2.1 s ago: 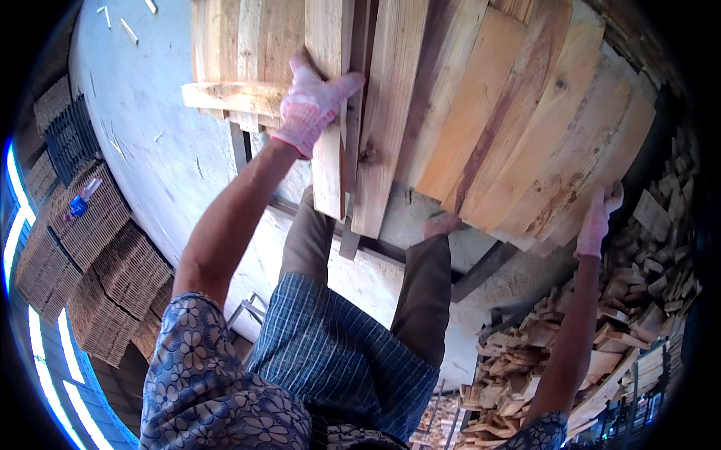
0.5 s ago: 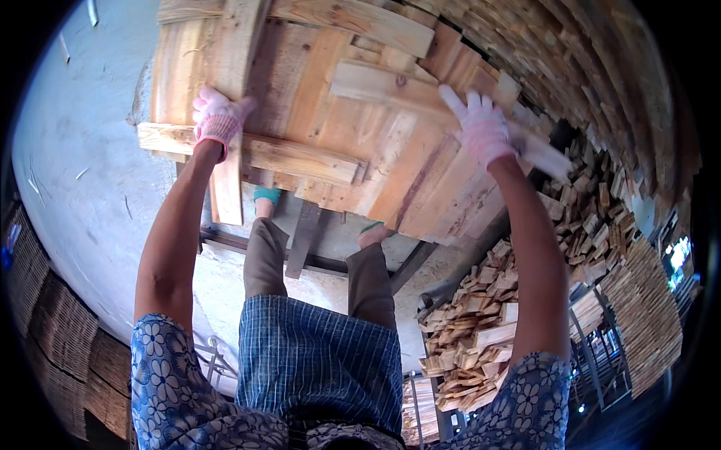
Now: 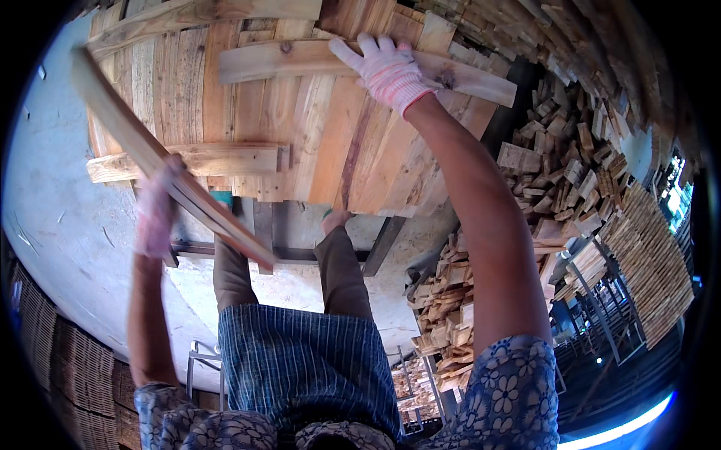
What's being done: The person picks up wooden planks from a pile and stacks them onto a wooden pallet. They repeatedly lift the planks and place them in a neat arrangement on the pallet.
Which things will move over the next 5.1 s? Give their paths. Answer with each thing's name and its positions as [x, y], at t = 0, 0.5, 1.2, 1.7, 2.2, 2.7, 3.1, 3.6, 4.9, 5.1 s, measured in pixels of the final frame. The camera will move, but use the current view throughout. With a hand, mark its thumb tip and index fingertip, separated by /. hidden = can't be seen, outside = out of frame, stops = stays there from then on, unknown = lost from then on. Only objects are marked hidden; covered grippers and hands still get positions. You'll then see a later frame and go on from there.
pair of pale wooden planks: [158, 169] [320, 218] [334, 213] [335, 188] [348, 185] [357, 187] stops
wooden plank with a dark knot: [372, 58] [365, 60] [414, 63] stops
bundle of pale wooden planks: hidden hidden hidden hidden hidden [532, 330] [518, 324] [512, 343] [507, 348] [504, 361]
left hand: [175, 162]/[174, 159] [324, 213]/[328, 205] [336, 202]/[344, 198] [246, 190]/[262, 182] [221, 162]/[235, 169] [393, 288]/[384, 270] [516, 320]/[502, 290] [504, 339]/[499, 307] [423, 363]/[419, 311] [383, 395]/[387, 335]
right hand: [360, 76]/[331, 41] [365, 77]/[344, 35] [412, 162]/[415, 133] [376, 198]/[352, 188] [354, 199]/[337, 181] [486, 351]/[502, 350] [477, 359]/[477, 369] [472, 368]/[467, 373] [444, 380]/[435, 341] [401, 406]/[400, 358]

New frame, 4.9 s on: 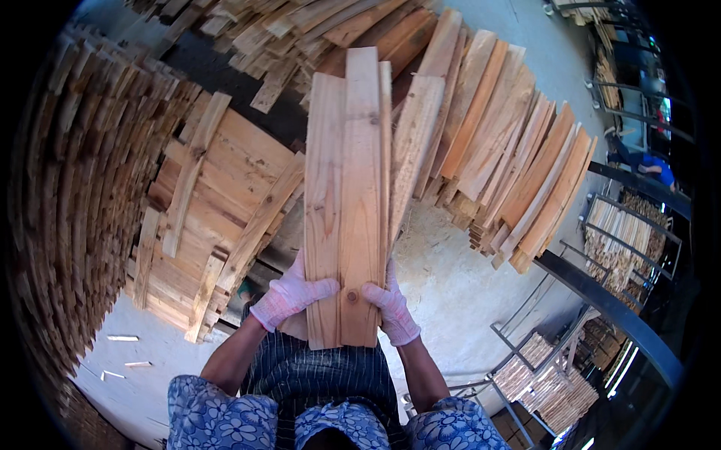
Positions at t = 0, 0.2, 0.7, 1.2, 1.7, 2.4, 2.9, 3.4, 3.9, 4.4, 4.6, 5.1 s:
bundle of pale wooden planks: [355, 202] [298, 235] [190, 249] [197, 247] [219, 214] [207, 222] [207, 211] [224, 226] hidden hidden hidden hidden
tan wooden plank: hidden hidden hidden hidden [192, 228] [177, 253] [179, 245] [183, 250] [157, 328] [161, 316] [164, 318] [160, 322]
pale cream wooden plank: hidden hidden hidden hidden hidden hidden hidden hidden [177, 270] [169, 298] [174, 292] [209, 226]
left hand: [336, 287]/[319, 249] [305, 336]/[290, 288] [250, 286]/[234, 275] [233, 304]/[220, 295] [236, 237]/[207, 234] [224, 264]/[196, 254] [218, 246]/[196, 239] [217, 249]/[195, 246] [185, 318]/[171, 318] [175, 308]/[178, 306] [179, 314]/[181, 314] [142, 300]/[150, 293]
right hand: [366, 288]/[372, 253] [322, 340]/[339, 295] [261, 294]/[258, 260] [280, 263]/[282, 236] [252, 204]/[256, 194] [224, 217]/[234, 175] [219, 227]/[217, 187] [236, 253]/[220, 217] [193, 284]/[175, 259] [174, 311]/[164, 284] [183, 304]/[170, 277] [220, 238]/[209, 208]

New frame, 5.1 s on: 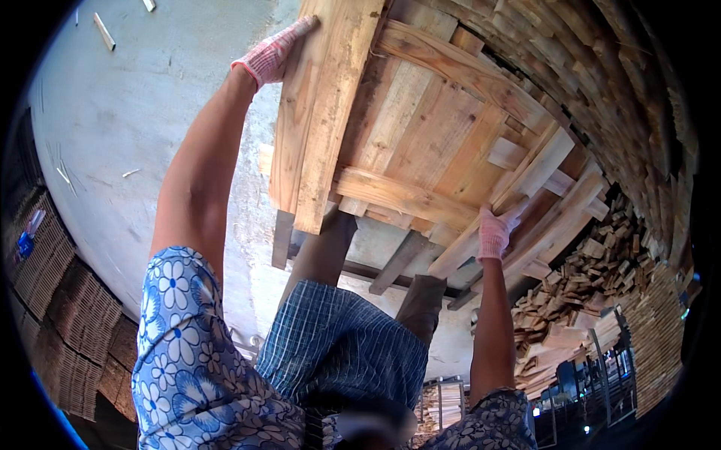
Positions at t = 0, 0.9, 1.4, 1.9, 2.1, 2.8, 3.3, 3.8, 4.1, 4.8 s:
pale cream wooden plank: [513, 202] [366, 112] [363, 131] stops
bundle of orange and pale planks: hidden hidden hidden [516, 389] [516, 389] [519, 381] [507, 366] [510, 379] [499, 385] [519, 355]
left hand: [317, 20]/[321, 32] [306, 32]/[309, 22] [317, 144]/[301, 113] [512, 329]/[517, 312] [505, 385]/[509, 370] [499, 389]/[512, 364] [532, 375]/[519, 361] [523, 369]/[511, 360] [517, 383]/[503, 368] [514, 350]/[507, 318]
right hand: [486, 202]/[528, 197] [331, 118]/[384, 92] [395, 211]/[405, 192] [503, 381]/[513, 380] [504, 413]/[505, 418] [508, 392]/[496, 396] [480, 399]/[478, 380] [485, 396]/[482, 377] [459, 399]/[455, 378] [525, 353]/[517, 326]

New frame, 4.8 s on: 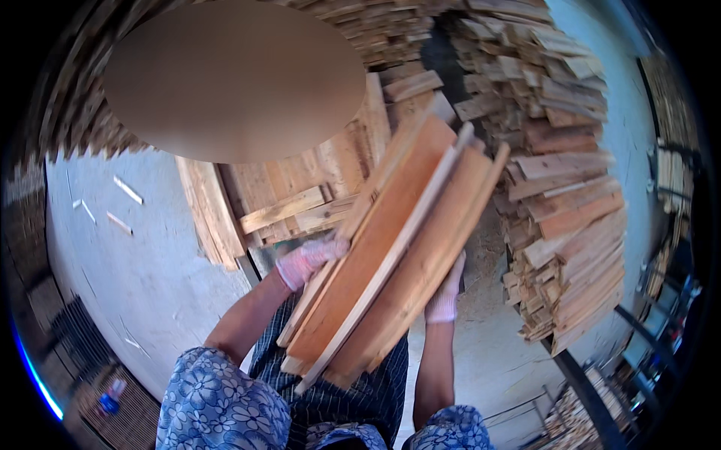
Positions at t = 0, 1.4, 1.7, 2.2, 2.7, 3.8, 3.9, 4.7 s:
bundle of orange and pale planks: [389, 247] [328, 157] [319, 157] [326, 154] [274, 164] [274, 164] [274, 164] [340, 162]
wide knotted wooden plank: hidden [230, 215] [246, 202] [235, 197] [220, 208] [236, 199] stops
left hand: [343, 240]/[361, 230] [240, 209]/[217, 204] [260, 191]/[235, 180] [249, 209]/[229, 189] [233, 216]/[212, 201] [215, 214]/[201, 207] [221, 213]/[207, 206] [336, 170]/[314, 155]
right hand: [465, 251]/[443, 237] [333, 186]/[353, 160] [330, 188]/[347, 156] [348, 187]/[361, 149] [289, 197]/[300, 167] [288, 178]/[294, 154] [303, 173]/[311, 149] [359, 178]/[391, 152]

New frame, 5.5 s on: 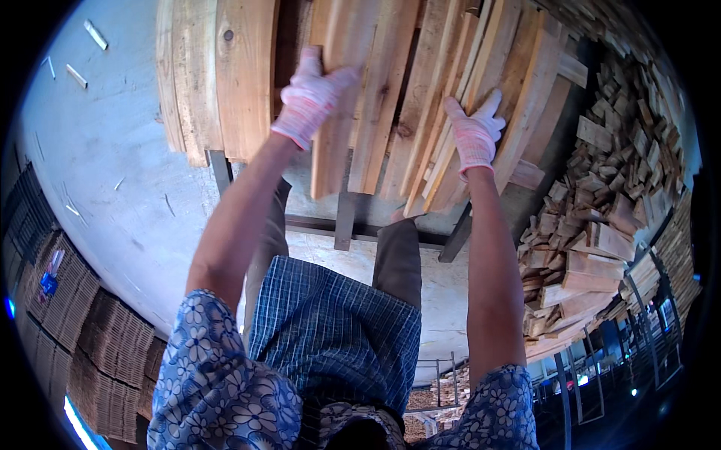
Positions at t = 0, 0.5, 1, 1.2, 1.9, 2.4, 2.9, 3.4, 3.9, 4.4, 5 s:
bundle of orange and pale planks: [467, 101] [478, 87] [475, 90] [480, 95] [466, 74] [459, 81] [474, 85] [471, 99] [479, 88] [507, 88] [507, 88]
narrow knotty wooden plank: [340, 84] [299, 61] stops
golden wooden plank: hidden hidden hidden hidden hidden hidden hidden hidden [448, 92] [437, 103] [336, 43]
left hand: [354, 67]/[327, 56] [397, 75]/[358, 46] [360, 61]/[331, 29] [379, 84]/[379, 51] [249, 89]/[224, 76] [247, 93]/[221, 75] [241, 92]/[214, 75] [442, 80]/[415, 74] [383, 54]/[352, 41] [304, 56]/[271, 36] [280, 62]/[251, 42]
right hand: [445, 101]/[498, 94] [436, 103]/[495, 97] [437, 108]/[492, 101] [445, 112]/[495, 102] [343, 52]/[400, 26] [431, 58]/[490, 46] [457, 64]/[508, 70] [456, 62]/[504, 66] [436, 74]/[486, 72] [421, 101]/[475, 80] [346, 53]/[400, 13]

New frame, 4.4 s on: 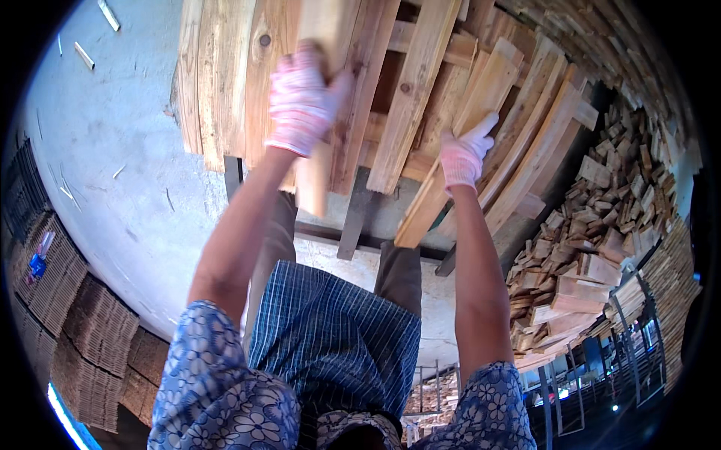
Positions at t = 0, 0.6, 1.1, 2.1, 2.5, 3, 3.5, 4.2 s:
bundle of orange and pale planks: [524, 135] [524, 135] [524, 135] [529, 159] [528, 152] [529, 144] [521, 143] hidden
golden wooden plank: [464, 141] [389, 76] [428, 90] [424, 102] stops
peach-colored wooden plank: hidden hidden hidden [543, 170] [555, 176] [452, 115] stops
left hand: [344, 76]/[312, 49] [314, 76]/[286, 50] [310, 76]/[282, 54] [293, 68]/[264, 50] [299, 72]/[270, 52] [299, 71]/[270, 51] [293, 68]/[266, 50] [515, 135]/[505, 95]
right hand: [444, 131]/[496, 117] [382, 77]/[440, 45] [411, 66]/[458, 60] [530, 170]/[548, 169] [535, 173]/[559, 179] [435, 103]/[466, 112] [500, 130]/[535, 137] [523, 150]/[552, 149]

